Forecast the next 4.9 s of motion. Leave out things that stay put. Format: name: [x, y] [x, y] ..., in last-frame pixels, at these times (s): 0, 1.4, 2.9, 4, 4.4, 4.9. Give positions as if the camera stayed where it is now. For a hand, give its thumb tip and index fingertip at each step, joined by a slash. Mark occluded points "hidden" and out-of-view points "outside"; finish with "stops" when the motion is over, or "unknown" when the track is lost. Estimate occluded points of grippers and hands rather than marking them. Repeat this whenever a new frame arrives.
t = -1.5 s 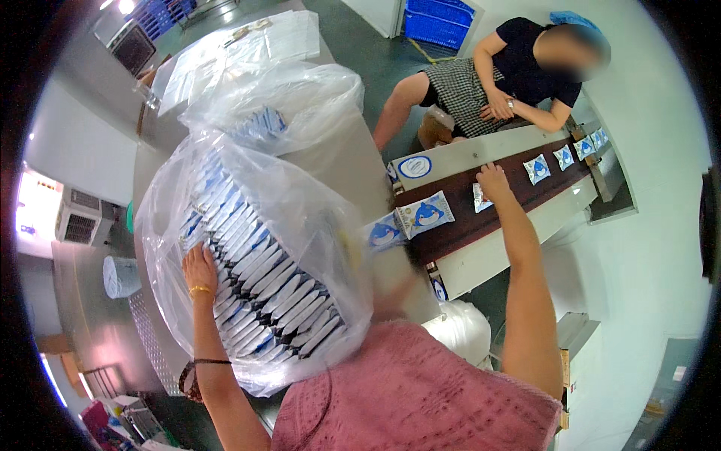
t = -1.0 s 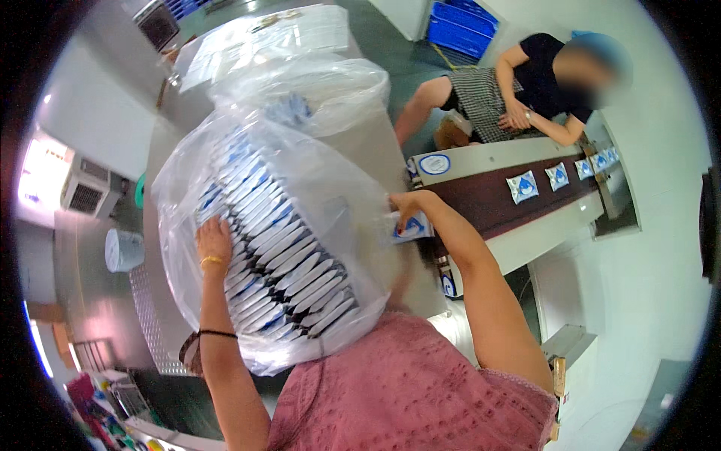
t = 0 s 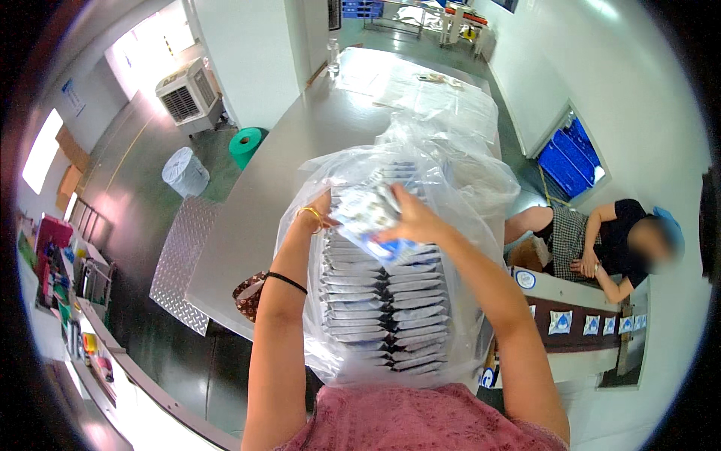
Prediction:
stack of blue and white packets: hidden [480, 312] [475, 321] [355, 201] [368, 155] [343, 178]
left hand: [332, 186]/[330, 188] [345, 207]/[337, 188] [345, 207]/[336, 191] [352, 181]/[356, 174] [337, 182]/[342, 167] [316, 164]/[317, 158]
right hand: [376, 242]/[386, 193] [452, 371]/[452, 368] [478, 331]/[474, 309] [373, 194]/[360, 190] [357, 173]/[378, 151] [356, 195]/[353, 159]

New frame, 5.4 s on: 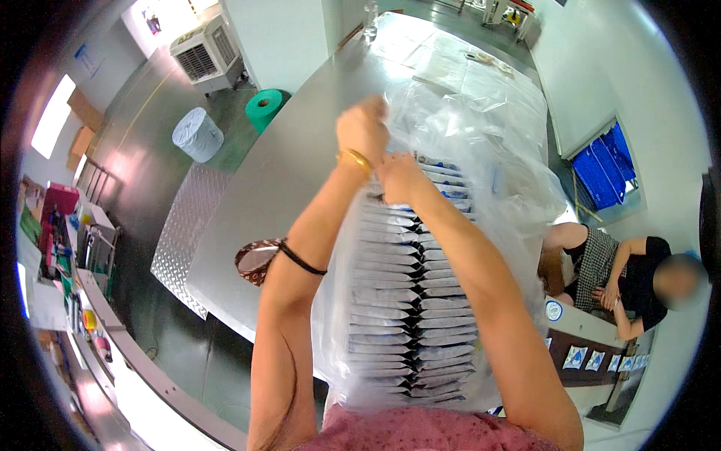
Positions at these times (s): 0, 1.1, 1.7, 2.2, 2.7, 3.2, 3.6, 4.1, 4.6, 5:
large clear plastic bag of packets: [415, 265] [476, 322] [507, 333] [500, 326] [462, 330] [432, 294] [435, 273] [464, 308] [487, 323] [477, 318]
stack of blue and white packets: hidden [522, 349] [522, 349] [511, 350] [533, 341] [590, 309] [456, 174] stops
left hand: [377, 120]/[382, 114] [445, 396]/[457, 370] [461, 430]/[492, 403] [457, 439]/[480, 420] outside/[461, 444] [354, 202]/[365, 156] [329, 181]/[354, 157] [418, 374]/[456, 345] [443, 422]/[469, 403] [440, 418]/[459, 400]
right hand: [391, 198]/[384, 169] outside [558, 355]/[564, 342] [490, 347]/[491, 329] [448, 392]/[466, 369] [548, 335]/[592, 258] [448, 188]/[445, 138] [529, 314]/[541, 257] [558, 354]/[563, 343] [548, 351]/[554, 341]

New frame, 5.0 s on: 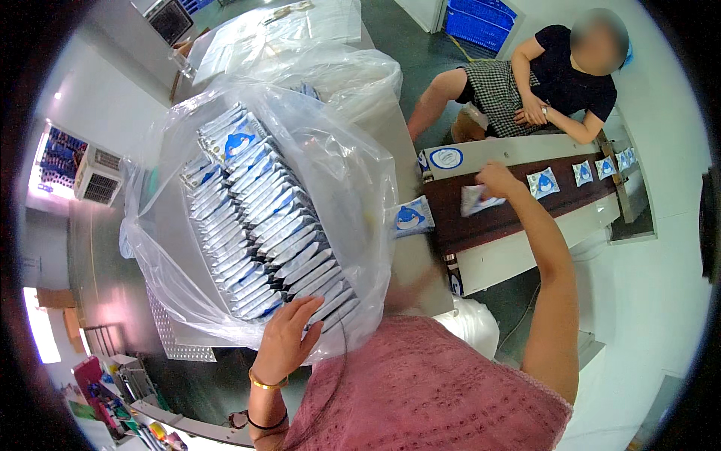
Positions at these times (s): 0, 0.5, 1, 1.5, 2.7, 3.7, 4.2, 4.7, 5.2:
large clear plastic bag of packets: [265, 220] [259, 223] [245, 231] [248, 217] [260, 215] stops
stack of blue and white packets: [411, 216] [419, 244] [442, 191] [250, 150] [240, 151] stops
stack of blue and white packets: hidden hidden hidden hidden [410, 217] [410, 217] [431, 245] [435, 184] [263, 173]
left hand: [319, 326]/[319, 301] [309, 330]/[310, 308] [336, 364]/[332, 327] [340, 352]/[348, 328] [274, 191]/[263, 176] [274, 194]/[262, 178] [281, 190]/[268, 174] [311, 250]/[307, 223] [280, 227]/[268, 204]
right hand: [487, 199]/[485, 186] [415, 249]/[410, 223] [437, 222]/[448, 180] [261, 164]/[230, 129] [487, 206]/[489, 194] [490, 197]/[487, 185] [413, 249]/[405, 221] [428, 212]/[442, 165] [279, 193]/[242, 159]

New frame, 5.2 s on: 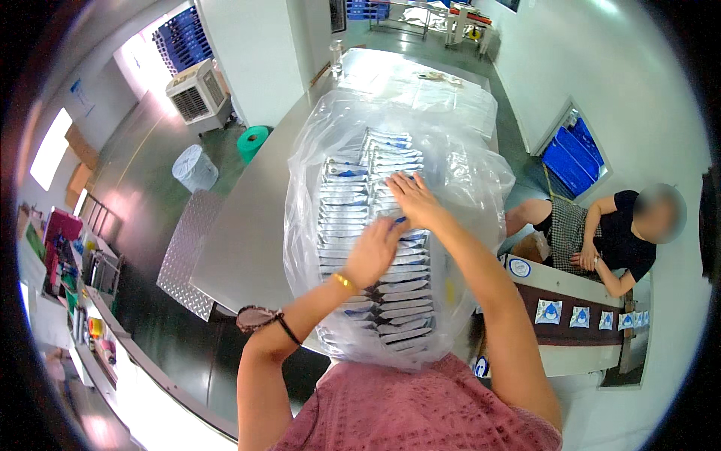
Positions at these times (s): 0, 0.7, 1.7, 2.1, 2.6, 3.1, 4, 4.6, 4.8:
stack of blue and white packets: hidden hidden [469, 296] [469, 296] [492, 303] [471, 286] [406, 238] [408, 247] [408, 247]
left hand: [401, 252]/[404, 229] [405, 204]/[402, 179] [381, 221]/[393, 184] [381, 221]/[394, 184] [395, 223]/[398, 186] [405, 220]/[405, 186] [408, 258]/[405, 218] [413, 260]/[424, 226] [405, 249]/[414, 214]
right hand: [403, 225]/[393, 182] [516, 276]/[521, 268] [539, 317]/[543, 311] [552, 308]/[553, 297] [480, 299]/[477, 280] [461, 312]/[473, 288] [419, 263]/[413, 211] [534, 293]/[540, 281] [535, 295]/[538, 285]

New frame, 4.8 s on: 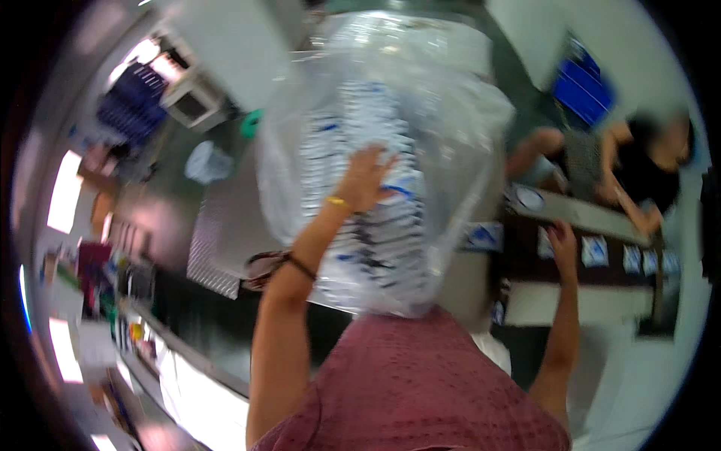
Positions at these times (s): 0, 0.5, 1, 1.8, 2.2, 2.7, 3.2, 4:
stack of blue and white packets: [481, 237] [481, 237] [481, 237] [472, 264] [533, 223] [397, 222] [395, 234] [395, 234]
left hand: [398, 189]/[401, 153] [375, 209]/[399, 201] [364, 206]/[380, 198] [376, 207]/[385, 201] [364, 211]/[383, 200] [386, 241]/[391, 204] [359, 344]/[369, 337] [336, 360]/[341, 368]
right hand: [553, 234]/[556, 223] [576, 254]/[578, 248] [587, 254]/[589, 239] [477, 280]/[479, 246] [516, 254]/[531, 226] [413, 244]/[409, 191] [462, 308]/[466, 302] [449, 320]/[445, 316]

